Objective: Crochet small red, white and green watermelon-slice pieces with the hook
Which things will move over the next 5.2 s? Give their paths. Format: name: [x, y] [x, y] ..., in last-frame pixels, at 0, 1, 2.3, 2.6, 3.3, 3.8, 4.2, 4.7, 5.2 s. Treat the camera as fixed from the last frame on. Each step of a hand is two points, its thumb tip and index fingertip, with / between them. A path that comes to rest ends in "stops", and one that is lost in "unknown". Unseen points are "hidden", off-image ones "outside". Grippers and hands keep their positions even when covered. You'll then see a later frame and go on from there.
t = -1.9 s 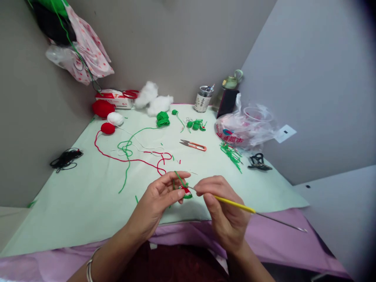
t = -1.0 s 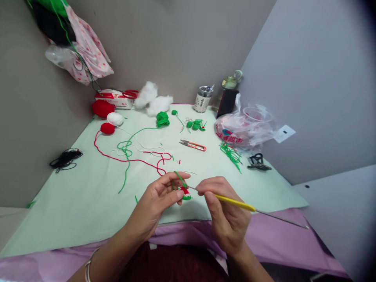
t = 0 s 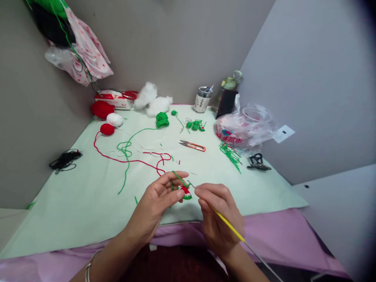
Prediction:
yellow-handled crochet hook: [230, 226] [232, 216] [229, 218] [217, 232] [223, 209] [228, 202] [232, 207] [227, 207] [221, 215]
left hand: [188, 188]/[188, 175] [186, 186]/[185, 179] [185, 188]/[185, 179] [185, 186]/[180, 165] [187, 187]/[182, 164] [184, 184]/[182, 166] stops
right hand: [205, 197]/[193, 194] [205, 198]/[195, 196] [202, 199]/[192, 198] [196, 202]/[186, 196] [198, 189]/[189, 186] [203, 190]/[194, 189] [205, 193]/[195, 191] [200, 194]/[192, 191] [196, 191]/[186, 189]

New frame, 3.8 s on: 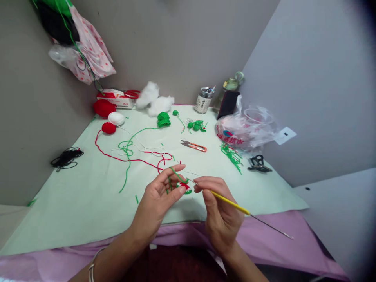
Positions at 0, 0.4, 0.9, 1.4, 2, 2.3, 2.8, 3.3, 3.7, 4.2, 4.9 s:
yellow-handled crochet hook: [231, 203] [235, 207] [230, 207] [223, 216] [230, 208] [234, 196] [235, 194] [232, 198] [231, 199] [217, 220] [228, 234]
right hand: [206, 190]/[197, 189] [207, 194]/[198, 191] [203, 194]/[195, 190] [198, 191]/[189, 188] [204, 193]/[197, 190] [208, 186]/[200, 185] [210, 186]/[201, 184] [206, 187]/[197, 187] [205, 190]/[197, 190] [193, 192]/[187, 186] [201, 207]/[189, 201]

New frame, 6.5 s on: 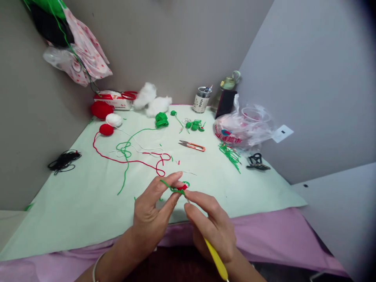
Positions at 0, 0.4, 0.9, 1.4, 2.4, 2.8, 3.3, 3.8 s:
yellow-handled crochet hook: [216, 259] [218, 250] [229, 219] [229, 221] [234, 197] [233, 199] [226, 214] [208, 223]
crocheted watermelon slice: [183, 187] [182, 188] [188, 196] [188, 194] [186, 193] [185, 192] [184, 191] [180, 186]
green yarn strand: [166, 184] [168, 180] [177, 179] [175, 177] [176, 178] [175, 176] [173, 174] [170, 174]
left hand: [177, 190]/[182, 171] [181, 190]/[181, 172] [191, 196]/[186, 169] [191, 193]/[181, 161] [186, 187]/[186, 176] [185, 187]/[185, 175] [185, 187]/[179, 163] [184, 185]/[176, 162]
right hand: [191, 216]/[180, 208] [192, 209]/[181, 207] [197, 194]/[192, 192] [198, 196]/[190, 194] [208, 189]/[198, 190] [206, 191]/[197, 192] [197, 194]/[187, 195] [190, 196]/[179, 193]

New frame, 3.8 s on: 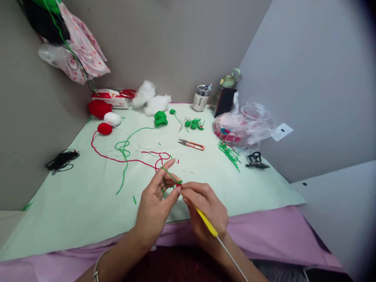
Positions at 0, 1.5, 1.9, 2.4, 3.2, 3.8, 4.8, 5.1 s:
yellow-handled crochet hook: [207, 222] [238, 243] [241, 254] [238, 236] [232, 248] [207, 246] [217, 246] [239, 228]
crocheted watermelon slice: [179, 186] [192, 189] [192, 187] [193, 188] [193, 190] [191, 187] [195, 194] [190, 194]
green yarn strand: [168, 173] [175, 176] [172, 181] [176, 192] [184, 178] [180, 177] [189, 180] [183, 178]
left hand: [182, 184]/[175, 161] [192, 188]/[185, 163] [185, 189]/[181, 165] [184, 191]/[191, 175] [195, 189]/[190, 167] [193, 184]/[188, 166] [201, 195]/[196, 169] [197, 194]/[191, 165]
right hand: [188, 196]/[177, 192] [208, 207]/[198, 203] [210, 216]/[197, 210] [207, 207]/[196, 206] [206, 209]/[193, 207] [196, 208]/[183, 203] [200, 206]/[191, 203] [209, 207]/[196, 202]

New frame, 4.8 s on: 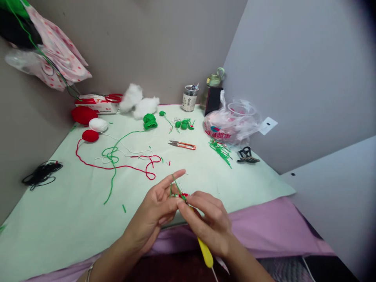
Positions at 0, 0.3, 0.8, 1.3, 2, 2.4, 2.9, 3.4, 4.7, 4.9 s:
yellow-handled crochet hook: [205, 250] [225, 228] [222, 237] [253, 223] [221, 211] [216, 213] [217, 212] [211, 211] [214, 243] [201, 258]
crocheted watermelon slice: [183, 197] [178, 196] [174, 195] [161, 188] [171, 194] [172, 196] [172, 195] [176, 197] [174, 190] [174, 190]
green yarn strand: [176, 183] [170, 180] [168, 180] [155, 175] [161, 183] [163, 184] [162, 184] [168, 185] [154, 184] [155, 184]
left hand: [188, 197]/[184, 170] [184, 196]/[179, 166] [179, 195]/[176, 166] [166, 189]/[166, 165] [174, 192]/[172, 190] [175, 193]/[172, 191] [175, 193]/[171, 190] [179, 195]/[175, 195] [170, 191]/[161, 170] [171, 191]/[162, 171]
right hand: [188, 208]/[177, 206] [196, 208]/[181, 205] [195, 213]/[181, 208] [215, 204]/[205, 203] [192, 199]/[180, 199] [188, 198]/[177, 198] [190, 198]/[179, 198] [183, 195]/[175, 192] [186, 210]/[174, 210] [180, 207]/[170, 213]

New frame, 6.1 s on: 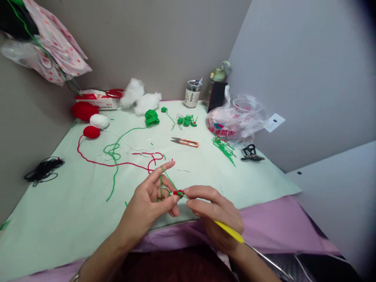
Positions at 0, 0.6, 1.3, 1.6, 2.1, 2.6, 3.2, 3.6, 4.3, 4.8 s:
yellow-handled crochet hook: [230, 231] [231, 223] [225, 187] [226, 194] [224, 199] [229, 210] [231, 203] [230, 199] [234, 217] [234, 213]
crocheted watermelon slice: [178, 193] [178, 189] [181, 191] [186, 195] [187, 198] [185, 196] [181, 191] [180, 190] [182, 188] [183, 188]
green yarn strand: [167, 177] [167, 175] [168, 177] [172, 179] [176, 184] [173, 181] stops
left hand: [182, 195]/[174, 162] [180, 190]/[174, 161] [182, 194]/[175, 163] [187, 194]/[182, 169] [188, 197]/[188, 184] [186, 189]/[185, 179] [184, 191]/[182, 173] stops
right hand: [197, 208]/[185, 205] [199, 205]/[188, 205] [205, 188]/[197, 191] [202, 190]/[195, 192] [197, 192]/[189, 194] [196, 200]/[189, 200] [202, 197]/[193, 198] [203, 194]/[196, 197] [202, 205]/[193, 204] [202, 202]/[193, 200]

